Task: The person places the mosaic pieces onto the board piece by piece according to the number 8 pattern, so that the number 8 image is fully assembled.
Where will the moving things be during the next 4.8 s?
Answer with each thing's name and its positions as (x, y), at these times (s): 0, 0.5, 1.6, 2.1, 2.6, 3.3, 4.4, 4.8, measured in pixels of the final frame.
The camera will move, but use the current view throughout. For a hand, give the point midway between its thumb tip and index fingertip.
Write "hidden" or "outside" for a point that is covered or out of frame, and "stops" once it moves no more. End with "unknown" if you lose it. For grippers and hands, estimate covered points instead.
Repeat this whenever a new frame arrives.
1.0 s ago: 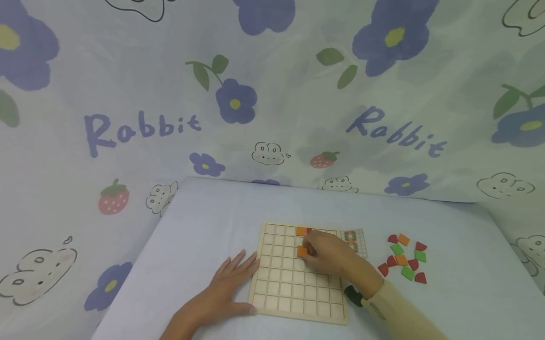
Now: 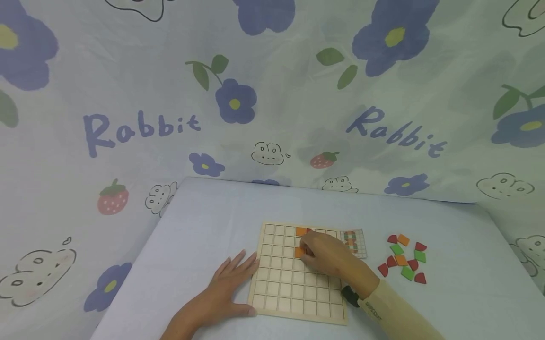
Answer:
red quarter-circle tile: (421, 278) (421, 278) (421, 278) (421, 278) (421, 278) (420, 275) (400, 269) (369, 260)
right hand: (293, 256) (298, 256) (380, 263) (412, 273) (413, 281) (414, 282) (396, 270) (364, 263)

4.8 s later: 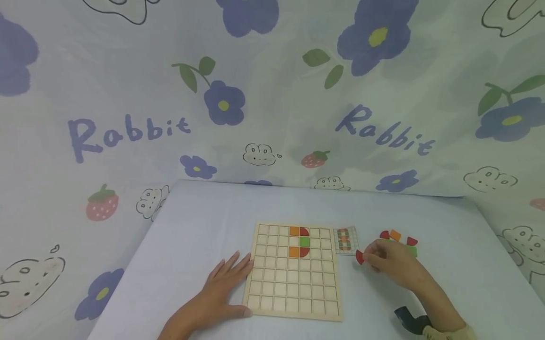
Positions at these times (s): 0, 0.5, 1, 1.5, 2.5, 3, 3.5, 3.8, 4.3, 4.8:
red quarter-circle tile: (360, 257) (318, 250) (293, 250) (282, 248) stops
right hand: (357, 260) (315, 251) (289, 248) (277, 249) (272, 253) (271, 252) (292, 256) (316, 258) (354, 264) (384, 265)

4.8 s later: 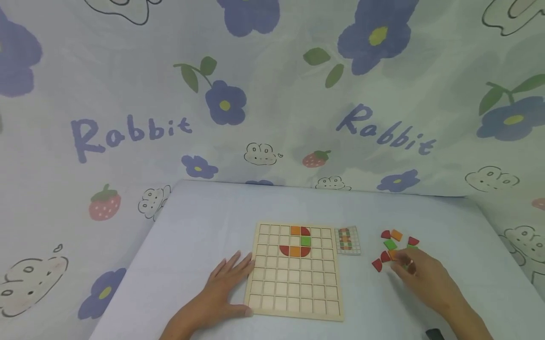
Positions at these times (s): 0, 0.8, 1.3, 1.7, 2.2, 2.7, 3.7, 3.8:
green square tile: hidden (400, 266) (399, 266) (400, 266) (401, 268) (388, 262) (306, 243) (300, 242)
right hand: (385, 265) (397, 270) (397, 273) (398, 274) (398, 276) (383, 270) (301, 250) (296, 248)

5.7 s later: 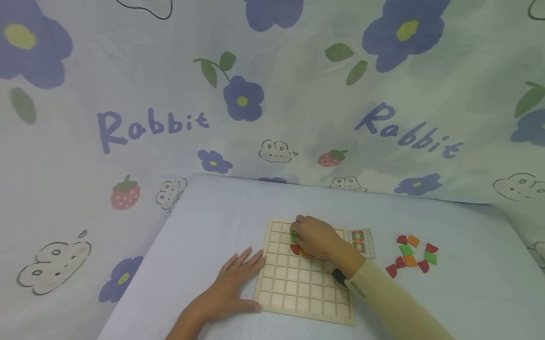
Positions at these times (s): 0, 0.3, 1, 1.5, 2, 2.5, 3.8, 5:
red quarter-circle tile: hidden hidden hidden hidden hidden hidden (398, 260) (376, 251)
right hand: (285, 238) (286, 239) (290, 241) (296, 240) (345, 242) (387, 260) (394, 265) (373, 255)

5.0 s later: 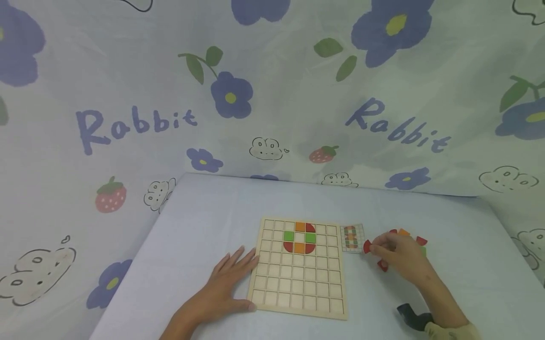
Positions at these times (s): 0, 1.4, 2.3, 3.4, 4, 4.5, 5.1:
red quarter-circle tile: (368, 246) (303, 226) (289, 226) stops
right hand: (364, 251) (298, 224) (283, 222) (279, 227) (275, 239) (280, 240) (318, 241)

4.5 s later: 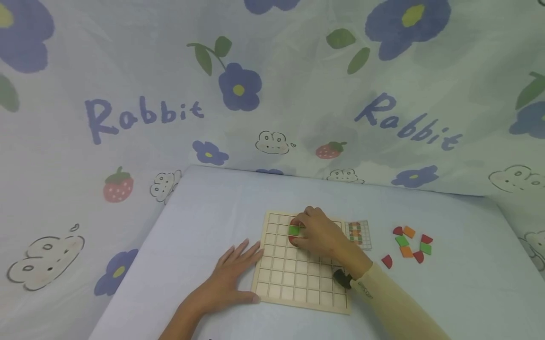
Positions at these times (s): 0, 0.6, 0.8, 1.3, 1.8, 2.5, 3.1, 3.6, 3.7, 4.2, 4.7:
right hand: (285, 235) (324, 236) (341, 240) (384, 244) (408, 255) (413, 257) (415, 261) stops

